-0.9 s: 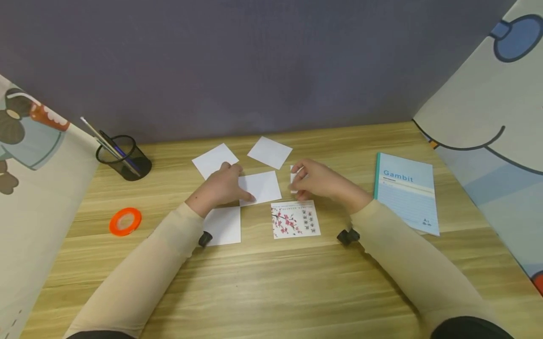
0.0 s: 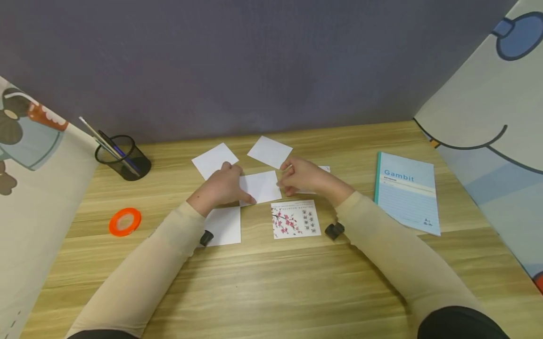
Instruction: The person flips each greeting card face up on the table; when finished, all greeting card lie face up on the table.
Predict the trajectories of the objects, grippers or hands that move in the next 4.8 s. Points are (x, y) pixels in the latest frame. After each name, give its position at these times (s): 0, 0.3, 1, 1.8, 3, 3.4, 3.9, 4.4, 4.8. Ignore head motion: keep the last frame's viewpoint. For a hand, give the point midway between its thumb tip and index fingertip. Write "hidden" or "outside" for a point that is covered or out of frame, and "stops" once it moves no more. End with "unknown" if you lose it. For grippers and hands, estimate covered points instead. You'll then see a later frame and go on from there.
left hand: (249, 186) (249, 187) (249, 189) (250, 190) (250, 190) (249, 187) (248, 183) (246, 177) (249, 174)

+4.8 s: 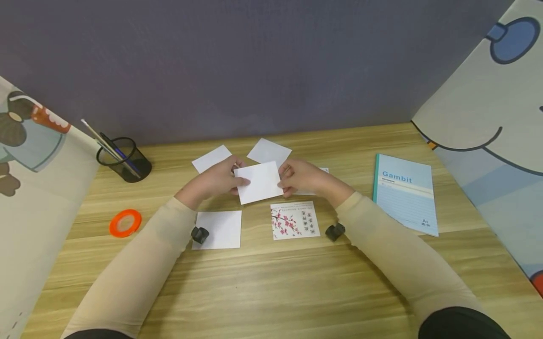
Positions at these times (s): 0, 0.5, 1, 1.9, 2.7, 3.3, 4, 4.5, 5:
white greeting card with blossom print: (258, 183) (262, 181) (264, 177) (266, 170) (271, 176) (271, 178) (271, 178) (270, 177) (267, 177)
left hand: (248, 175) (253, 176) (256, 173) (258, 171) (261, 184) (262, 190) (265, 195) (251, 166) (249, 174)
right hand: (281, 181) (283, 180) (285, 176) (289, 166) (288, 171) stops

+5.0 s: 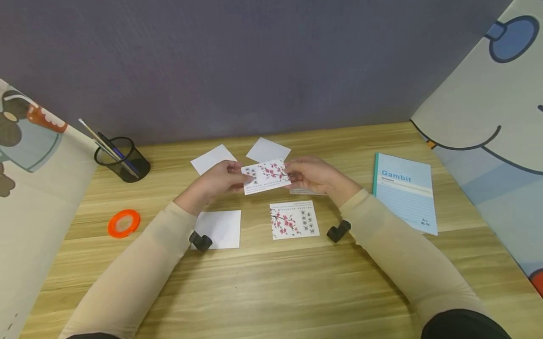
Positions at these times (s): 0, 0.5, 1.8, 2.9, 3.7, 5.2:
white greeting card with blossom print: (266, 177) (260, 182) (254, 186) stops
left hand: (247, 173) (244, 178) (239, 181) (241, 180) (250, 157) (261, 155)
right hand: (285, 170) (280, 176) (274, 182) (273, 182) (285, 161) (288, 147)

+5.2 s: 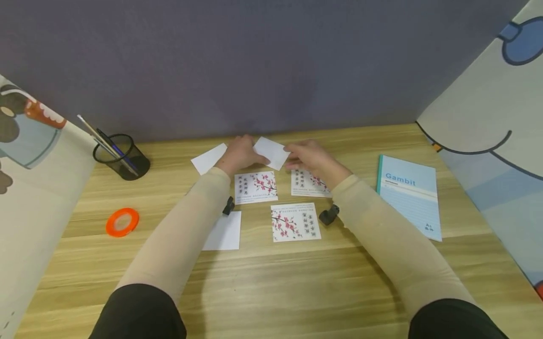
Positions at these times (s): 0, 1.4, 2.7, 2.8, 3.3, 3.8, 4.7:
white greeting card with blossom print: (271, 153) (270, 153) (271, 148) (272, 147) (273, 147) (274, 146) (274, 137)
left hand: (263, 155) (258, 146) (257, 142) (257, 141) (259, 143) (259, 143) (257, 136)

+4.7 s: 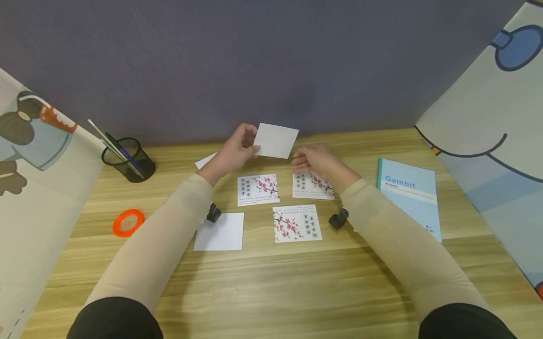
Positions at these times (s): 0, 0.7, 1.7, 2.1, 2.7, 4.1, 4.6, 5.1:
white greeting card with blossom print: (275, 140) (278, 148) (279, 162) (278, 164) (279, 164) (275, 161) (275, 156) (278, 154)
left hand: (259, 140) (261, 150) (260, 166) (259, 168) (260, 168) (258, 158) (257, 151) (259, 148)

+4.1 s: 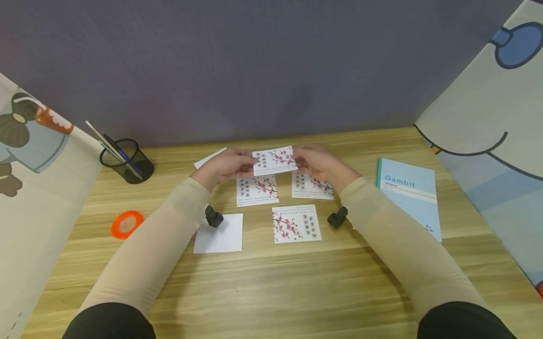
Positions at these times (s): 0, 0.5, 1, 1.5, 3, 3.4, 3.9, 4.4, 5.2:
white greeting card: (209, 158) (209, 158) (209, 158) (209, 158) (209, 158) (209, 158) (209, 158) (209, 158) (228, 162)
left hand: (257, 158) (256, 151) (258, 148) (258, 146) (211, 161) (207, 165) (210, 171) stops
right hand: (293, 153) (292, 149) (292, 148) (295, 149) (295, 152) (282, 147) (248, 147) (237, 150) (234, 154)

